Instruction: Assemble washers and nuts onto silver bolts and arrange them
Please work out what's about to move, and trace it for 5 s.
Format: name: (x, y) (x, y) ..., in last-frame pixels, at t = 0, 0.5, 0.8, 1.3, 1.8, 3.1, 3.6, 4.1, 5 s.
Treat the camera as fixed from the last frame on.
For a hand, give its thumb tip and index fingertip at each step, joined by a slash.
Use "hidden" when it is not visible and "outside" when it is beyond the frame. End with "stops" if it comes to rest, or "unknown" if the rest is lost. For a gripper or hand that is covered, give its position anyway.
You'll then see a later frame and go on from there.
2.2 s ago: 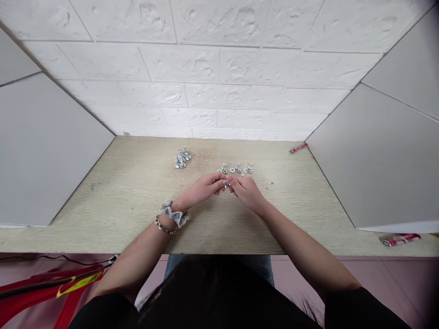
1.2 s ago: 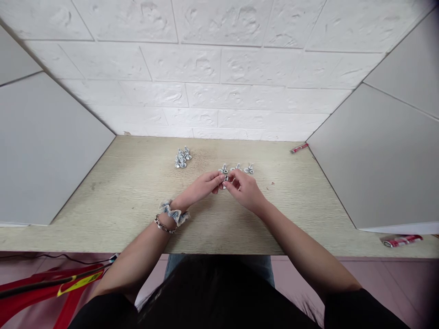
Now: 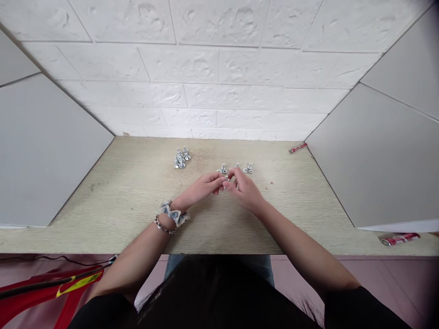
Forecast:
left hand: (227, 178)/(223, 189) (229, 180)/(225, 190) (226, 177)/(222, 188) (225, 176)/(222, 187) (225, 177)/(224, 185) (228, 184)/(227, 181) (227, 181)/(227, 178) (225, 180)/(227, 175) (229, 180)/(225, 182)
right hand: (224, 183)/(227, 181) (225, 179)/(224, 191) (222, 183)/(225, 185) (223, 185)/(220, 179) (225, 183)/(218, 174) (228, 175)/(233, 191) (225, 178)/(226, 185) (224, 180)/(226, 177) (226, 178)/(227, 176)

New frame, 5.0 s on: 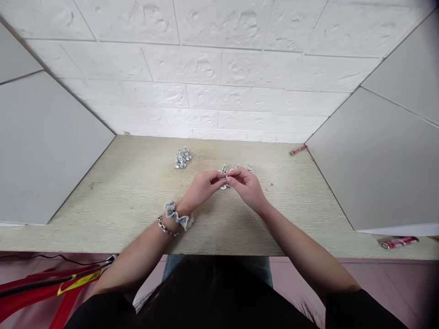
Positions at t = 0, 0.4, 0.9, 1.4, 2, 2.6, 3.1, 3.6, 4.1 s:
silver bolt: (223, 177) (224, 178) (223, 179) (225, 181) (231, 185) (224, 181) (222, 180) (226, 180) (228, 179)
silver hex nut: (227, 177) (228, 178) (228, 179) (229, 180) (234, 185) (227, 180) stops
left hand: (229, 181)/(226, 183) (228, 182)/(228, 179) (227, 182)/(228, 178) (229, 186)/(229, 179) (230, 190)/(233, 182) (228, 185)/(227, 180) (227, 184)/(225, 182) (228, 179)/(226, 186) (230, 178)/(226, 187)
right hand: (227, 179)/(228, 177) (227, 178)/(227, 176) (229, 178)/(228, 176) (238, 168)/(235, 184) (232, 170)/(234, 190) (227, 177)/(227, 180) (226, 179)/(224, 176) (227, 181)/(225, 177) (227, 183)/(226, 177)

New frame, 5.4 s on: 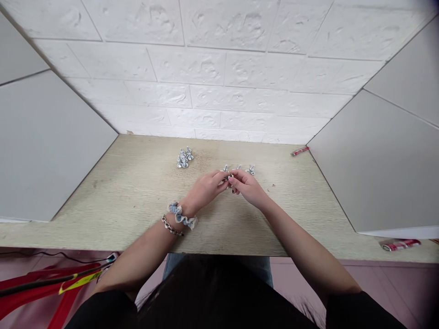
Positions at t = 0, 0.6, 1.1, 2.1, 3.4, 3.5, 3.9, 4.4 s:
silver bolt: (226, 178) (235, 185) (230, 185) (227, 183) (225, 179) (226, 179) (234, 185) (225, 181)
silver hex nut: (230, 177) (238, 184) (234, 184) (231, 181) (230, 177) (230, 177) (236, 185) (230, 179)
left hand: (229, 183)/(232, 174) (235, 189)/(236, 183) (234, 188)/(234, 181) (232, 186)/(234, 180) (230, 182)/(230, 177) (229, 182)/(231, 177) (234, 189)/(234, 183) (229, 183)/(230, 180)
right hand: (228, 178)/(226, 178) (238, 168)/(240, 193) (232, 172)/(236, 189) (231, 174)/(227, 181) (229, 179)/(227, 176) (229, 179)/(227, 175) (233, 171)/(239, 191) (230, 177)/(227, 184)

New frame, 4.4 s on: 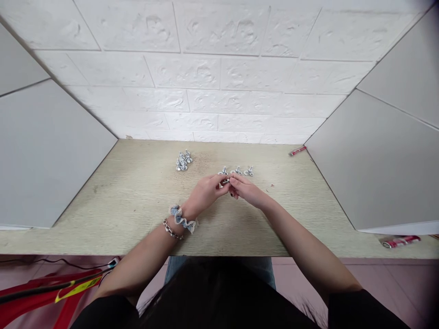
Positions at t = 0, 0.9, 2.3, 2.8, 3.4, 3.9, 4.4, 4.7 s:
left hand: (228, 185)/(229, 181) (231, 187)/(233, 181) (228, 181)/(232, 181) (231, 180)/(231, 180) (228, 175)/(227, 176) (231, 178)/(230, 174) (229, 181)/(227, 179) (233, 185)/(232, 182)
right hand: (228, 179)/(226, 186) (230, 175)/(229, 187) (228, 183)/(224, 177) (232, 181)/(223, 177) (230, 183)/(227, 178) (230, 181)/(228, 178) (227, 183)/(224, 181) (234, 174)/(230, 190)

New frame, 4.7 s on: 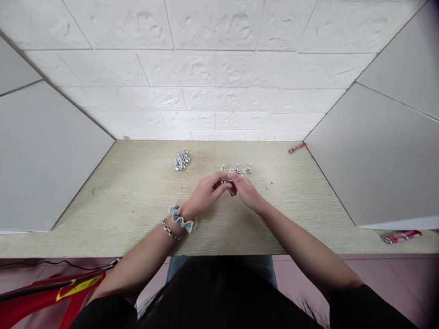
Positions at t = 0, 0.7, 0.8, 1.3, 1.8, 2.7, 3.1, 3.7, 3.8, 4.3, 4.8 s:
left hand: (231, 184)/(230, 181) (230, 184)/(227, 181) (230, 185)/(228, 182) (229, 182)/(228, 179) (229, 183)/(219, 193) (227, 183)/(222, 190) (226, 184)/(222, 191) (222, 177)/(217, 188) (222, 177)/(218, 188) (226, 183)/(222, 192) (225, 183)/(220, 192)
right hand: (231, 173)/(229, 189) (229, 173)/(228, 185) (228, 173)/(228, 190) (227, 175)/(229, 185) (225, 177)/(229, 188) (230, 171)/(229, 189) (226, 176)/(229, 191) (224, 187)/(226, 174) (225, 184)/(228, 174) (225, 174)/(230, 192) (224, 184)/(225, 191)

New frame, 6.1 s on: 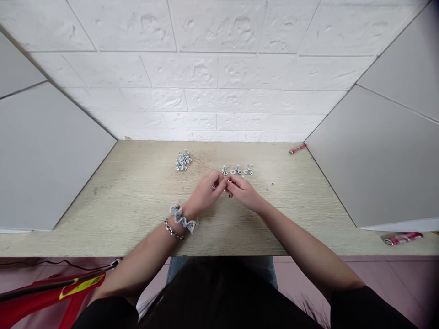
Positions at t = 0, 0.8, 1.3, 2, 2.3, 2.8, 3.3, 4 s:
left hand: (227, 180)/(221, 186) (229, 185)/(227, 179) (229, 186)/(222, 194) stops
right hand: (225, 182)/(225, 188) (227, 176)/(229, 186) (226, 178)/(226, 189) (228, 183)/(228, 185) (228, 173)/(231, 190) stops

